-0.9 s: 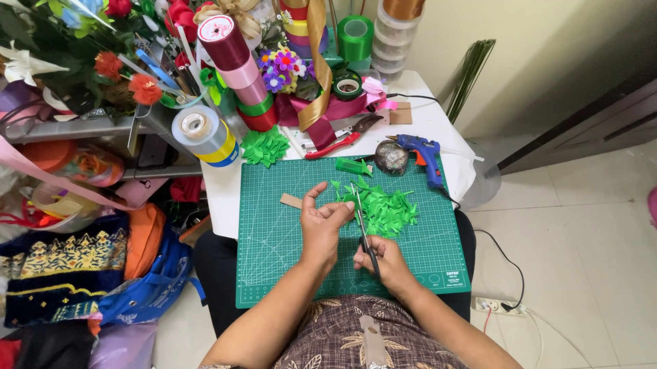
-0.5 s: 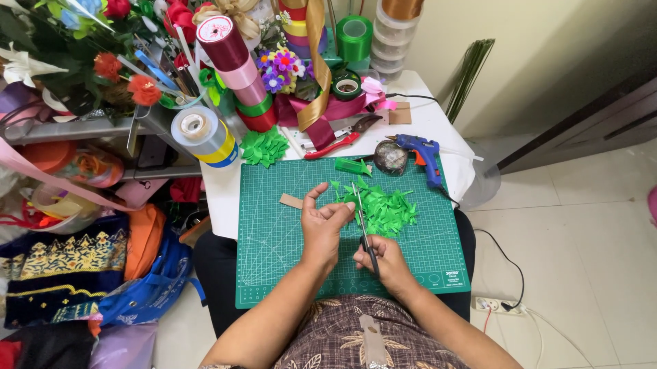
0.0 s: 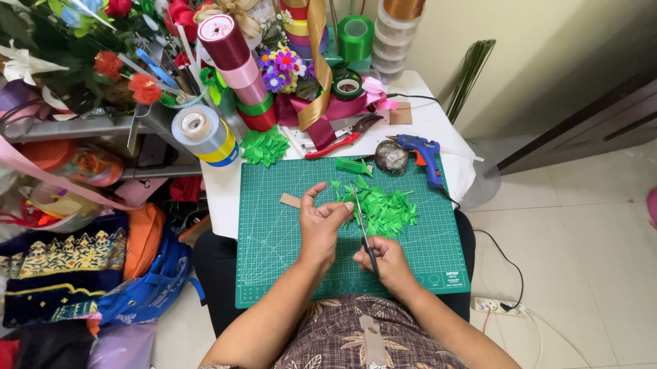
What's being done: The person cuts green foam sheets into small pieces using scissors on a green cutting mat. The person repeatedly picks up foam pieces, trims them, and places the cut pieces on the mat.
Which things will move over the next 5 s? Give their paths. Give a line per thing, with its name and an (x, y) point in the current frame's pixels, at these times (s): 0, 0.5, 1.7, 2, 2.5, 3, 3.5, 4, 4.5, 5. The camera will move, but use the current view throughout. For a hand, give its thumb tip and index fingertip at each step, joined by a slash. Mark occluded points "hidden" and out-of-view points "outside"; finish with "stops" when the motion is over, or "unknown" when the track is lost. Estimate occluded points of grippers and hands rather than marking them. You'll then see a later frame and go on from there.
black-handled scissors: (364, 234) (364, 235) (366, 235) (366, 235) (366, 241) (365, 242) (365, 241) (399, 217) (384, 232) (397, 215)
small green foam piece: (353, 206) (353, 206) (357, 209) (356, 209) (354, 213) (352, 214) (353, 215) (360, 220) (370, 234) (369, 235)
left hand: (350, 206)/(325, 185) (349, 207)/(325, 185) (355, 209)/(331, 184) (353, 210)/(331, 184) (351, 215)/(333, 185) (350, 217)/(334, 187) (351, 218)/(335, 189) (357, 218)/(344, 196) (365, 231)/(355, 209) (366, 235)/(357, 211)
right hand: (351, 254)/(358, 255) (353, 255)/(361, 257) (353, 255)/(360, 256) (355, 255)/(363, 258) (358, 262)/(368, 264) (357, 263)/(368, 266) (356, 261)/(368, 267) (363, 235)/(375, 225) (357, 238)/(369, 229) (367, 235)/(376, 228)

